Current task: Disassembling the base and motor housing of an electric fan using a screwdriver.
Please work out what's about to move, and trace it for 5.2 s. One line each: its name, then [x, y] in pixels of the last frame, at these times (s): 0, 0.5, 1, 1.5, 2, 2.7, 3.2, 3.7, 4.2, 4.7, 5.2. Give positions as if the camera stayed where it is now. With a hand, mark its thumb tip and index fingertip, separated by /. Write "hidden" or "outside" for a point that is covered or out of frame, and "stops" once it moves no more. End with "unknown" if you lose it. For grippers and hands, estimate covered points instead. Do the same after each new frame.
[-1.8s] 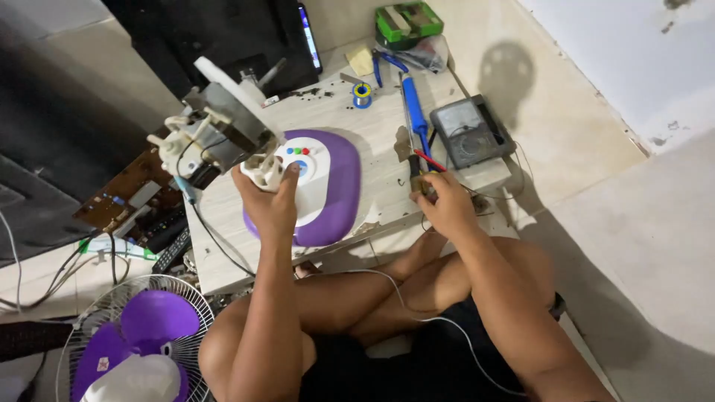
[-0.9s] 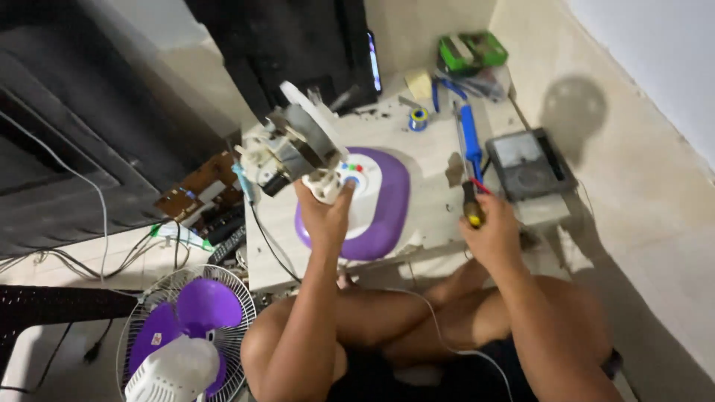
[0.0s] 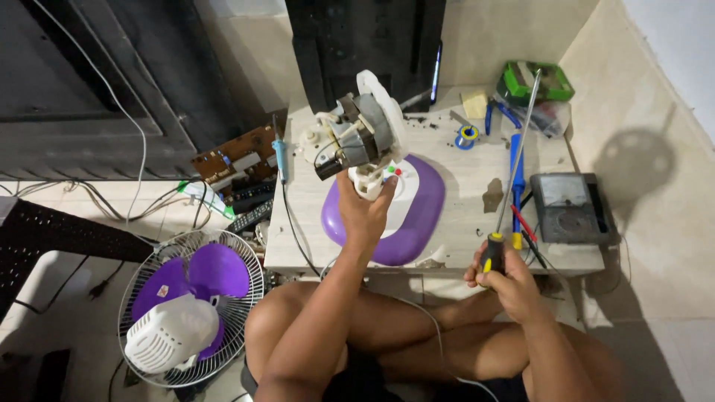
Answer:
purple and white fan body with motor: [374, 184] [417, 197] [440, 187] [443, 188] [413, 183] [432, 167] [426, 179] stops
long yellow and black screwdriver: [499, 223] [600, 218] [615, 223] [613, 223] [634, 293] [621, 270] [604, 274] [597, 274] [595, 272] [601, 263] [640, 266]
left hand: [396, 182]/[358, 165] [360, 165]/[359, 153] [396, 183]/[419, 174] [402, 180]/[425, 174] [394, 172]/[394, 165] [454, 168]/[424, 148] [351, 191]/[343, 173] [289, 171]/[288, 173] [291, 161]/[289, 165] [282, 141]/[274, 134] [413, 297]/[481, 289]
right hand: [478, 278]/[480, 251] [545, 244]/[545, 242] [632, 226]/[618, 228] [582, 223]/[591, 222] [576, 283]/[588, 298] [564, 272]/[576, 281] [561, 266]/[576, 275] [556, 267]/[558, 273] [554, 263]/[565, 279] [553, 266]/[559, 276] [577, 273]/[588, 284]

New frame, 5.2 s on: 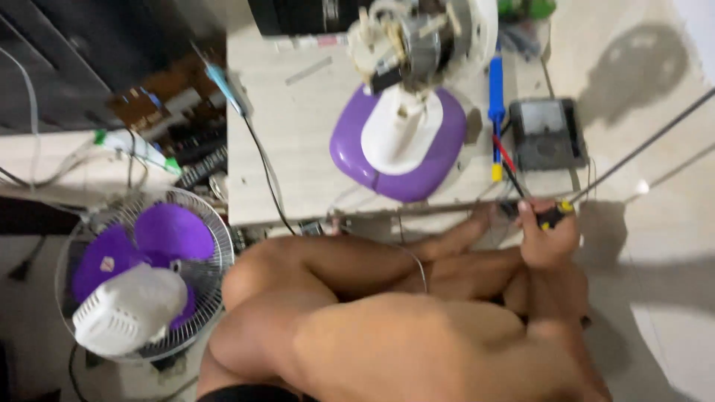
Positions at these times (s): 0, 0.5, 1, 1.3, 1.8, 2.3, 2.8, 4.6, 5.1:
purple and white fan body with motor: [404, 114] [404, 114] [382, 114] [385, 112] [434, 137] [428, 77] [417, 128] [409, 98] [426, 93]
long yellow and black screwdriver: [581, 195] [571, 185] [559, 190] [554, 186] [569, 188] [659, 179] [580, 162] hidden [528, 167]
left hand: [408, 267]/[494, 246] [449, 341]/[490, 254] [391, 140]/[367, 95] [407, 125]/[383, 93] [431, 111]/[413, 78] [372, 77]/[406, 64] [379, 109]/[440, 116] [414, 135]/[398, 96] [419, 132]/[411, 104]
right hand: [525, 207]/[535, 216] [509, 206]/[523, 211] [508, 211]/[516, 211] [509, 206]/[513, 204] [514, 211]/[520, 201] [576, 184]/[567, 201] [592, 131]/[577, 123] unknown

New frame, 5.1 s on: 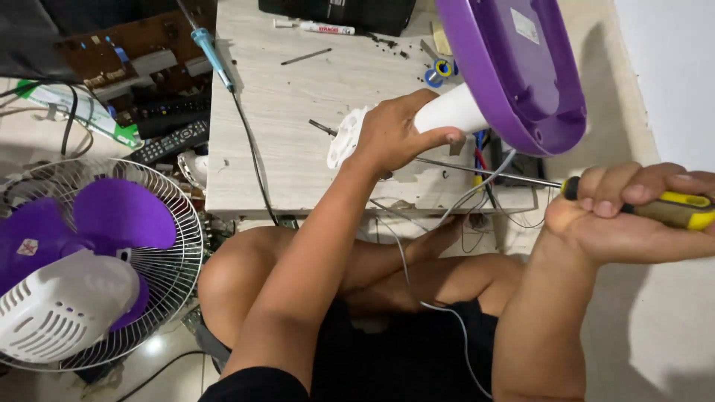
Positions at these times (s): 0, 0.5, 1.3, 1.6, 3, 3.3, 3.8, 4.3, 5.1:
long yellow and black screwdriver: [559, 185] [548, 176] [559, 149] [554, 154] [549, 141] stops
left hand: [459, 141]/[443, 113] [461, 141]/[442, 110] [461, 132]/[442, 106] [460, 131]/[441, 103] [461, 129]/[441, 104] [461, 128]/[439, 98] [460, 126]/[445, 96] [457, 125]/[438, 99] [456, 125]/[437, 101]
right hand: outside/[680, 188] outside/[659, 177] outside/[672, 120] outside/[676, 115] [672, 128]/[643, 123] [654, 129]/[620, 140] [646, 112]/[642, 135] [657, 131]/[621, 115] [674, 118]/[647, 125]

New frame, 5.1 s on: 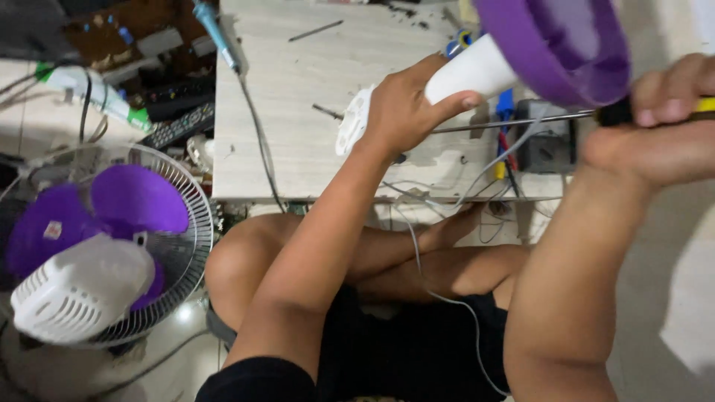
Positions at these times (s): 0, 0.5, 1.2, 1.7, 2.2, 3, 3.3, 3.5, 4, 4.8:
purple and white fan body with motor: [483, 67] [483, 67] [487, 67] [449, 90] [484, 75] [449, 34] [442, 42] [451, 51] [457, 47] [418, 48]
long yellow and black screwdriver: [587, 114] [587, 110] [594, 107] [591, 111] [587, 115] [558, 98] [546, 121] [548, 118] [608, 117] [531, 155]
left hand: [476, 101]/[456, 74] [478, 101]/[456, 76] [477, 99]/[459, 75] [475, 101]/[455, 72] [480, 102]/[464, 63] [461, 80]/[439, 51] [441, 87]/[425, 67] [455, 81]/[437, 71] [463, 71]/[439, 52] [438, 81]/[432, 71]
right hand: outside/[713, 99] outside outside unknown

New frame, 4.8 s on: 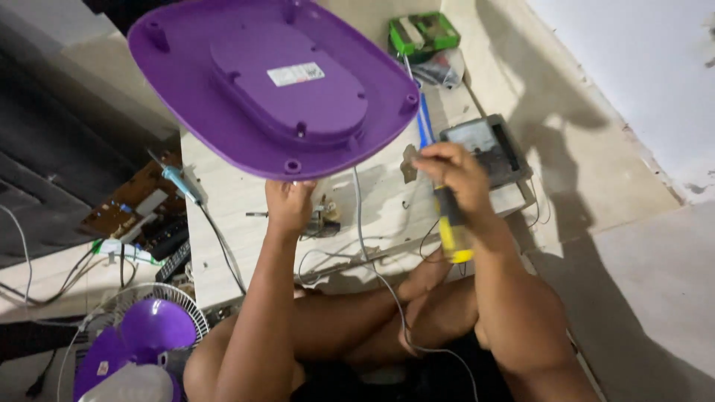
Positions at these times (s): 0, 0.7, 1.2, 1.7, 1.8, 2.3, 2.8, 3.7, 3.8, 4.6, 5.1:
purple and white fan body with motor: [290, 151] [331, 148] [324, 195] [325, 171] [326, 166] [326, 159] [325, 139] [328, 130] [328, 141] [321, 143] [343, 155]
long yellow and black screwdriver: [440, 188] [402, 207] [396, 216] stops
left hand: [315, 168]/[316, 159] [336, 177]/[335, 156] [330, 179]/[324, 170] unknown
right hand: [426, 180]/[416, 168] [383, 172]/[380, 169] [408, 162]/[396, 159] [339, 199]/[344, 195] [339, 200]/[343, 198] [343, 196]/[343, 192] [340, 148]/[337, 144] [372, 191]/[378, 186] [363, 214]/[362, 201] [338, 195]/[347, 189] [337, 195]/[340, 150]

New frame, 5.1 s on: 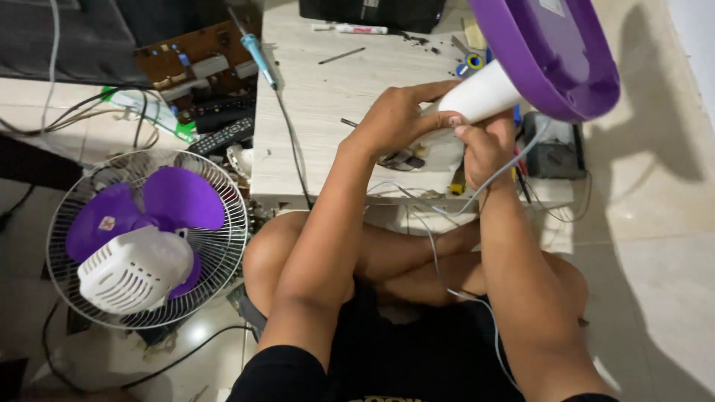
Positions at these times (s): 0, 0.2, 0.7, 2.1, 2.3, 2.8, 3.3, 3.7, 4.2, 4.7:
purple and white fan body with motor: [492, 89] [492, 99] [497, 98] [458, 72] [448, 68] [428, 78] [405, 90] [391, 99] [406, 89] [410, 86]
long yellow and black screwdriver: [459, 179] [459, 179] [459, 179] [459, 179] [459, 179] [459, 179] [480, 161] [463, 158] [516, 147] [516, 163]
left hand: [456, 122]/[453, 90] [393, 110]/[382, 84] [363, 124]/[361, 117] [409, 174]/[373, 120] [439, 110]/[395, 69] [392, 69]/[357, 22] [415, 94]/[396, 61] [397, 94]/[381, 66] [408, 91]/[395, 54] [407, 72]/[355, 22]
right hand: [459, 128]/[481, 85] [462, 114]/[485, 81] [467, 115]/[502, 95] [482, 92]/[456, 65] [463, 98]/[438, 74] [397, 223]/[385, 209] [470, 195]/[483, 175] [447, 191]/[461, 176] [499, 203]/[506, 167] [495, 180]/[501, 161]

